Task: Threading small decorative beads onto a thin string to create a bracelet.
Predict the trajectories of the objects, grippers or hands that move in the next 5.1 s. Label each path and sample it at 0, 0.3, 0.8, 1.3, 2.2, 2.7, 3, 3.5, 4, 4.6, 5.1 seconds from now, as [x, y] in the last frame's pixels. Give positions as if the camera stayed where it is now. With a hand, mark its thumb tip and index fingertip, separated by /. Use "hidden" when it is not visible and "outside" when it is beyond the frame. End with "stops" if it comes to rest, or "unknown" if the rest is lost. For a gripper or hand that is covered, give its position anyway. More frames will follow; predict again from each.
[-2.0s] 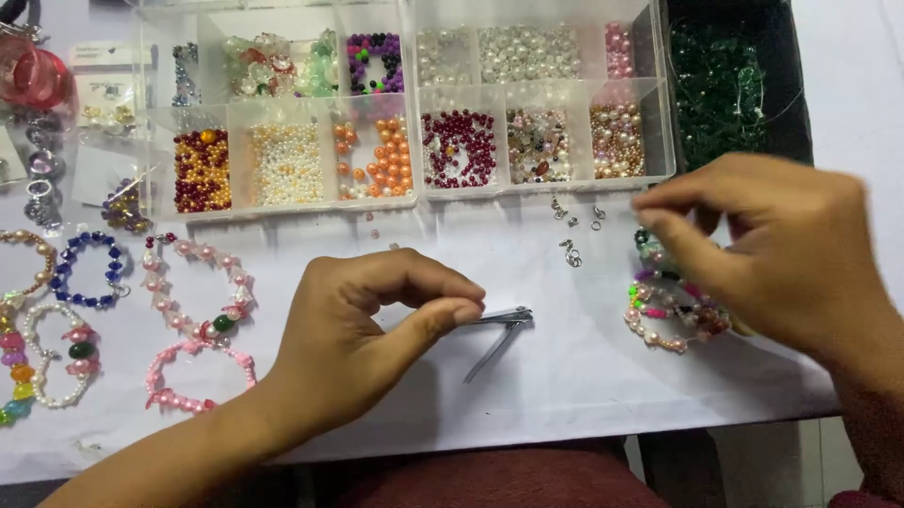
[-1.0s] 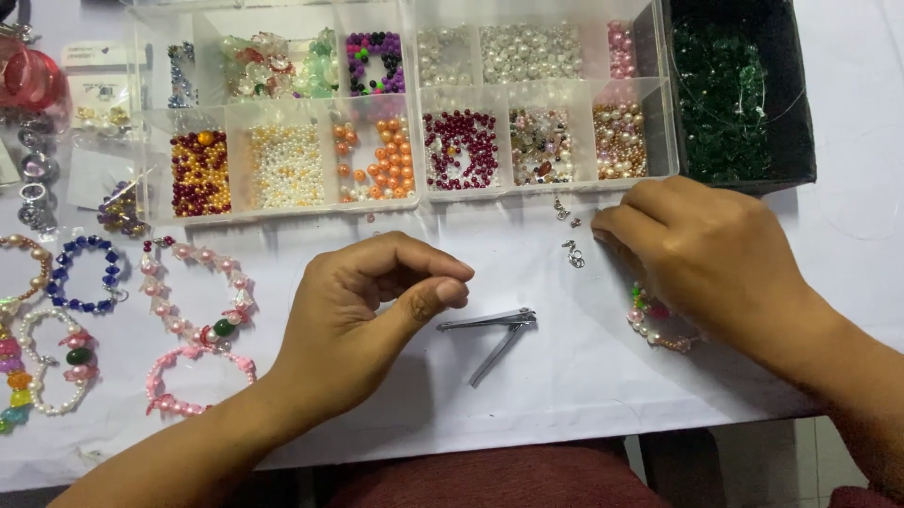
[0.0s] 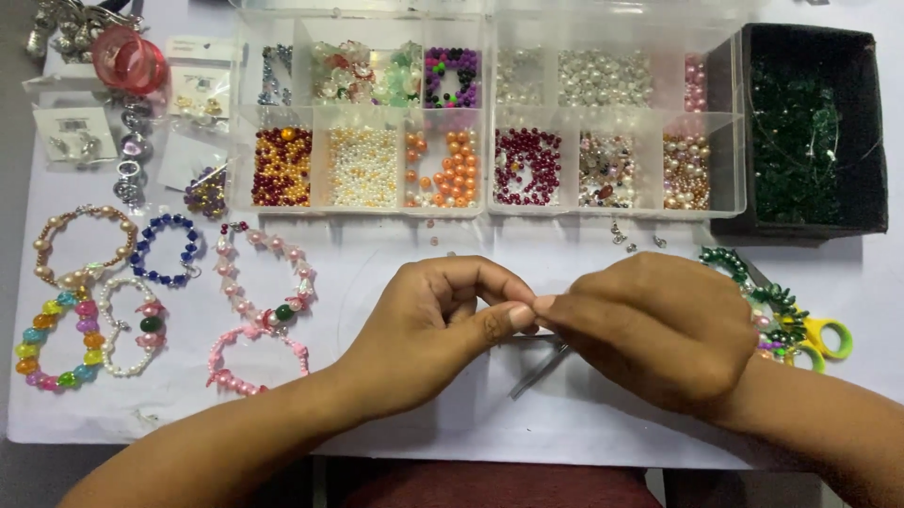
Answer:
thin clear beading string: [362, 278] [355, 280] [348, 285] [354, 283] [348, 281] [345, 288] [343, 292] [344, 287] [348, 290] [346, 295] [349, 302]
left hand: [528, 311]/[535, 309] [531, 313]/[534, 308] [523, 299]/[522, 295] [528, 305]/[528, 299] [526, 303]/[528, 303] [516, 301]/[523, 311] [528, 301]/[530, 301] [527, 305]/[526, 307] [522, 294]/[528, 297] [532, 315]/[526, 294] [530, 322]/[534, 307]
right hand: [551, 324]/[545, 305] [581, 315]/[547, 302] [533, 295]/[541, 283] [544, 299]/[553, 299] [539, 307]/[547, 303] [544, 305]/[551, 308] [543, 308]/[552, 302] [543, 313]/[534, 293] [543, 312]/[536, 290] [539, 316]/[546, 302] [540, 329]/[540, 316]

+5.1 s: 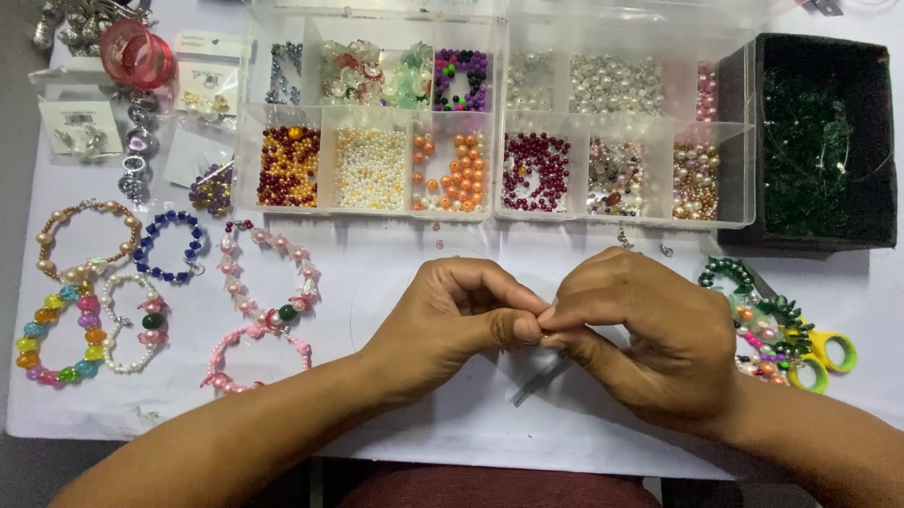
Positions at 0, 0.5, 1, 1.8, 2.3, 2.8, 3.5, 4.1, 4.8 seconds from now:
left hand: [533, 326]/[537, 311] [539, 335]/[530, 318] [540, 335]/[536, 323] [542, 331]/[539, 320] [539, 310]/[542, 314] [532, 305]/[534, 312] [540, 294]/[533, 303] [533, 317]/[542, 320] [526, 318]/[541, 322]
right hand: [544, 334]/[545, 321] [533, 339]/[538, 332] [536, 346]/[538, 336] [537, 340]/[544, 331] [557, 317]/[558, 301] [550, 316]/[554, 307] [558, 309]/[561, 302] [558, 321]/[567, 317] [556, 322]/[561, 320]

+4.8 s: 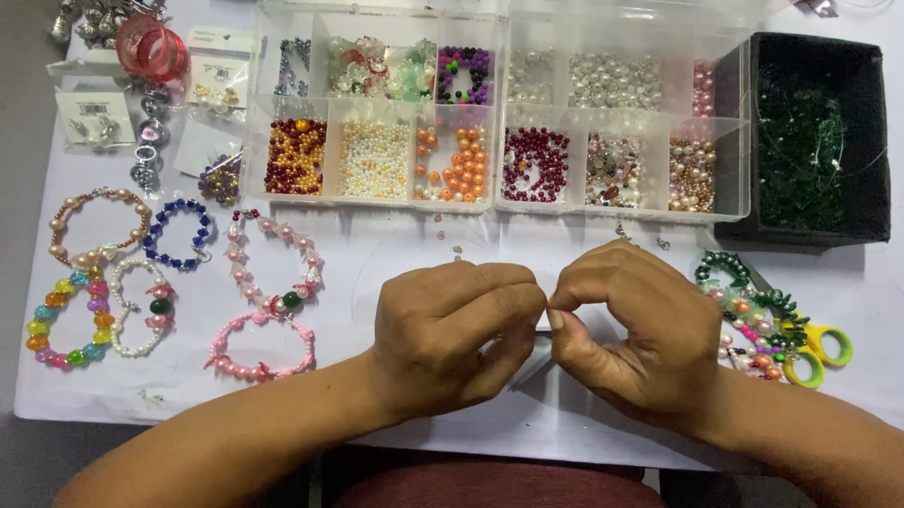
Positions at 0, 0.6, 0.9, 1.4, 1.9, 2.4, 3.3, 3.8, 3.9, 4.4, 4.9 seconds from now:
small silver metal clasp: [548, 306] [549, 302] [549, 303] [563, 276] [556, 249] hidden hidden hidden hidden hidden [505, 242]
thin clear beading string: [362, 270] hidden hidden hidden hidden hidden [369, 266] [372, 266] [373, 262] [377, 265] [519, 251]
left hand: [524, 303]/[539, 307] [525, 293]/[534, 305] [534, 299]/[533, 301] [442, 237]/[518, 258] [415, 200]/[516, 230] [508, 257]/[511, 255] [491, 233]/[489, 249] [469, 225]/[463, 236] [473, 226]/[467, 242] [479, 236]/[483, 245] [493, 248]/[502, 236]
right hand: [553, 307]/[558, 306] [557, 307]/[563, 302] [558, 305]/[561, 301] [572, 280]/[573, 277] [568, 245]/[570, 256] [523, 238]/[528, 244] [454, 315]/[439, 318] [465, 298]/[471, 273] [464, 300]/[472, 266] [453, 288]/[459, 274] [543, 258]/[548, 261]

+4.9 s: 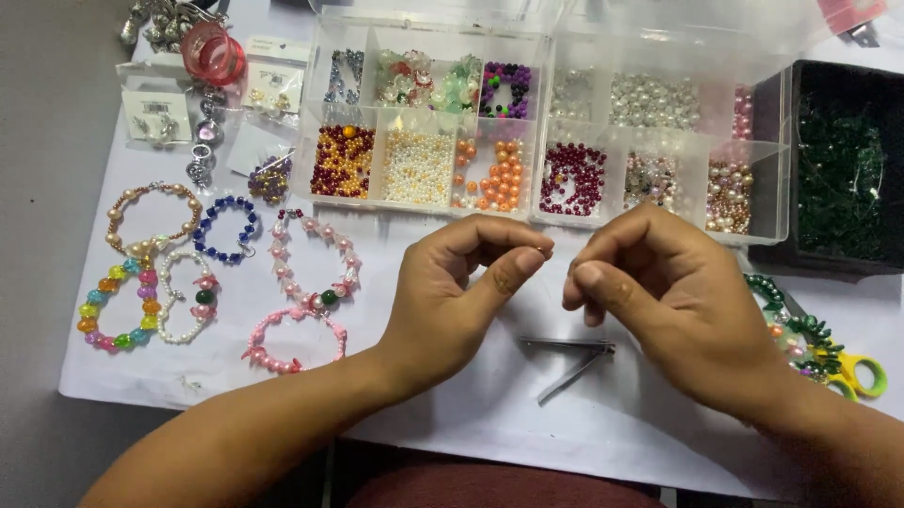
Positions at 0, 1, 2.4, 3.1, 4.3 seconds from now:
small silver metal clasp: [547, 253] [549, 271] hidden hidden [547, 279]
thin clear beading string: [559, 262] [562, 266] [558, 281] hidden [546, 290]
left hand: [535, 258]/[543, 247] [540, 269]/[541, 255] [551, 289]/[539, 243] [547, 291]/[558, 287] [526, 283]/[528, 284]
right hand: [584, 270]/[587, 273] [579, 257]/[581, 249] [563, 293]/[559, 255] [566, 285]/[565, 290] [561, 277]/[563, 262]

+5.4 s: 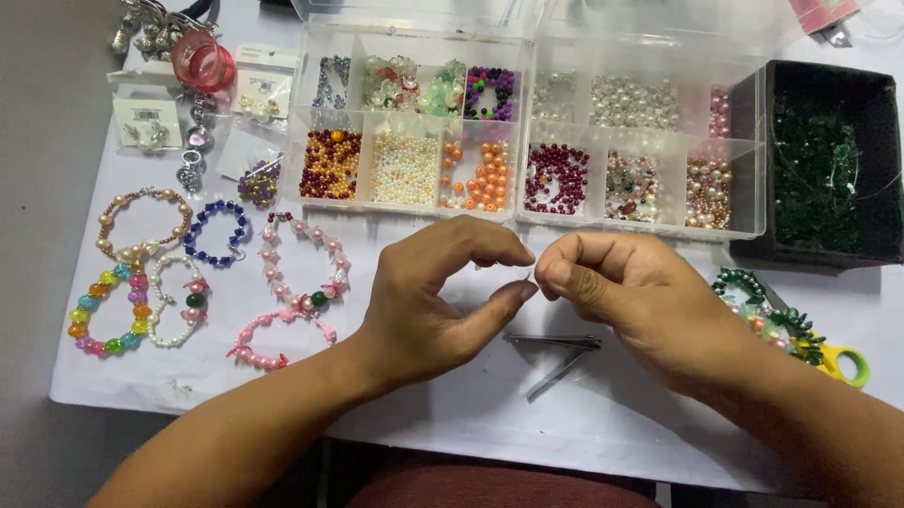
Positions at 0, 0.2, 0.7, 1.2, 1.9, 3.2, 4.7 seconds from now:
thin clear beading string: [531, 272] [532, 279] [529, 279] [536, 280] [530, 279] [508, 268] [506, 268]
left hand: [529, 281]/[523, 262] [543, 288]/[534, 271] [509, 262]/[515, 275] [535, 276]/[527, 274] [506, 268]/[518, 273] [481, 231]/[479, 236] [480, 230]/[476, 234]
right hand: [549, 267]/[548, 291] [547, 269]/[546, 296] [541, 270]/[540, 281] [546, 267]/[541, 284] [539, 273]/[538, 284] [536, 274]/[524, 282] [540, 275]/[529, 280]

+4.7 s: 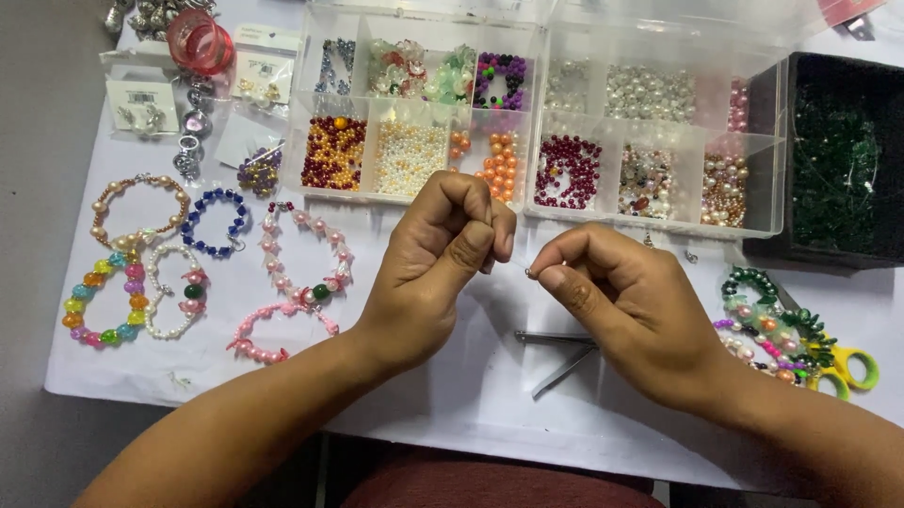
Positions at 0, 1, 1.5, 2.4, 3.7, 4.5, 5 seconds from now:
small silver metal clasp: [530, 271] [545, 255] [541, 259] [534, 266] [539, 257] [531, 266] [547, 275]
thin clear beading string: [514, 264] [500, 249] hidden hidden hidden hidden hidden
left hand: [488, 225]/[484, 229] [510, 255]/[533, 213] [531, 266]/[538, 251] [528, 265]/[529, 261] [532, 263]/[537, 250] [527, 265]/[519, 259] [539, 281]/[544, 272]
right hand: [548, 272]/[536, 276] [552, 265]/[556, 265] [544, 265]/[548, 262] [536, 269]/[545, 264] [541, 259]/[550, 254] [539, 266]/[540, 259] [552, 274]/[552, 274]

